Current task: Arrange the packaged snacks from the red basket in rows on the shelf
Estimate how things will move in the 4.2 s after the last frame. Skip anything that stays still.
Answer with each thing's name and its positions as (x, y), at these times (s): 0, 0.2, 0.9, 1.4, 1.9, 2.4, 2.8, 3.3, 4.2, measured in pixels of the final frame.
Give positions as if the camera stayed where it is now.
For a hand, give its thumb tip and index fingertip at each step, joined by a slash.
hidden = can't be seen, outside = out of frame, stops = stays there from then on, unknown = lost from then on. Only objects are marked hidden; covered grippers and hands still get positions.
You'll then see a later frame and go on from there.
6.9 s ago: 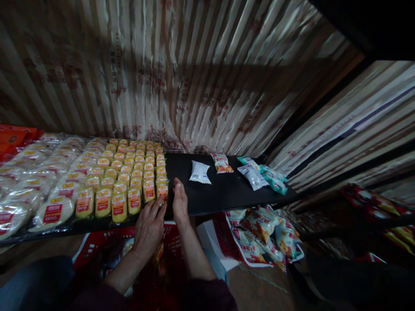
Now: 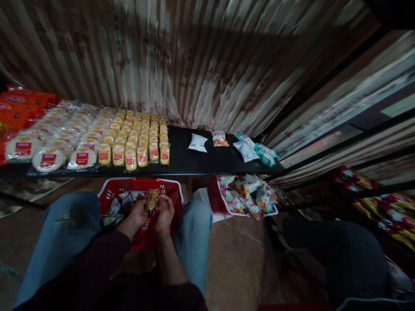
small yellow wrapped cake with red label: (152, 201) (151, 199) (158, 196) (162, 187) (161, 170) (157, 159) stops
right hand: (162, 200)/(161, 198) (159, 200)/(158, 197) (157, 201)/(159, 196) (164, 194)/(163, 190) (162, 175)/(164, 169) (158, 167)/(161, 158) (159, 164)/(161, 156) (158, 163)/(160, 155) (163, 159)/(167, 151)

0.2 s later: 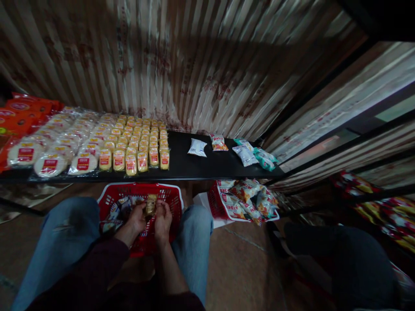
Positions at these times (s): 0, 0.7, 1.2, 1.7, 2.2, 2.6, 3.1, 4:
small yellow wrapped cake with red label: (151, 205) (158, 202) (162, 193) (161, 175) (157, 164) stops
right hand: (159, 206)/(158, 203) (157, 207)/(159, 202) (164, 199)/(163, 195) (162, 180)/(164, 174) (158, 172)/(161, 163) (159, 169)/(161, 161) (158, 168)/(160, 160) (163, 165)/(167, 156)

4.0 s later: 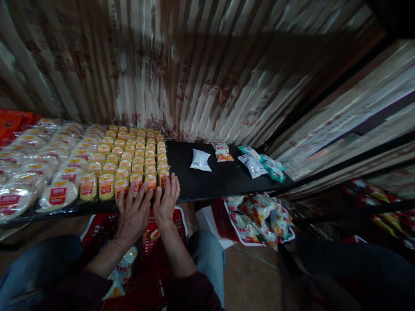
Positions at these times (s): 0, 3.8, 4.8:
left hand: (147, 205)/(154, 189) (155, 239)/(151, 242) (148, 246)/(144, 240)
right hand: (161, 189)/(165, 176) (156, 245)/(153, 241) unknown

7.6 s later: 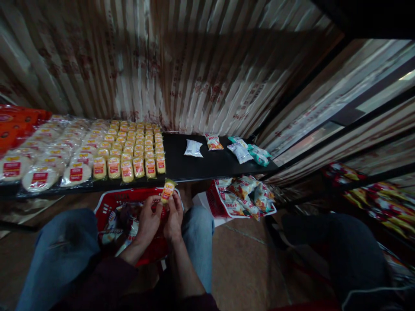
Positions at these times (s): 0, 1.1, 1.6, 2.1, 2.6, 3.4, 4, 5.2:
small yellow wrapped cake with red label: (167, 192) (170, 187) (167, 183) (165, 181) (160, 185) (162, 184) (166, 181) (164, 167)
left hand: (162, 202)/(161, 199) (170, 195)/(167, 193) (166, 193)/(165, 191) (165, 192)/(162, 188) (159, 193)/(159, 189) (160, 192)/(160, 189) (164, 196)/(162, 188) (160, 188)/(163, 174)
right hand: (171, 197)/(172, 191) (174, 195)/(175, 188) (171, 194)/(171, 188) (169, 191)/(168, 187) (171, 192)/(168, 187) (171, 193)/(167, 187) (167, 189)/(168, 186) (166, 172)/(167, 166)

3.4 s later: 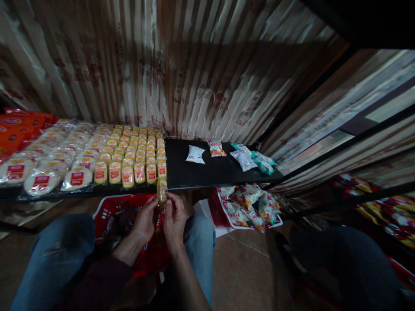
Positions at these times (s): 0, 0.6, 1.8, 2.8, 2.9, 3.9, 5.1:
small yellow wrapped cake with red label: (162, 192) (166, 189) (164, 173) (162, 172) (162, 172) (161, 169) (162, 164)
left hand: (160, 200)/(160, 196) (163, 204)/(162, 195) (160, 195)/(163, 180) (160, 188)/(164, 179) (159, 187)/(164, 179) (161, 185)/(163, 173) (166, 180)/(168, 168)
right hand: (171, 201)/(167, 195) (167, 197)/(168, 193) (166, 179)/(168, 173) (173, 175)/(169, 172) (174, 168)/(172, 164) (170, 158)/(168, 155) (172, 138)/(168, 139)

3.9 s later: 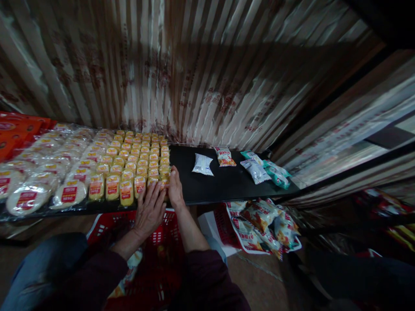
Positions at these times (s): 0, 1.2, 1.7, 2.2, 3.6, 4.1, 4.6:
left hand: (164, 204)/(167, 190) (170, 197)/(173, 183) (170, 197)/(172, 183) (170, 196)/(172, 182) (162, 215)/(168, 196) (162, 210)/(165, 193) (163, 208)/(166, 191)
right hand: (175, 172)/(172, 167) (177, 147)/(172, 147) (176, 144)/(169, 144) (175, 143)/(169, 144) (179, 193)/(168, 189) (178, 179)/(169, 174) (174, 177)/(166, 171)

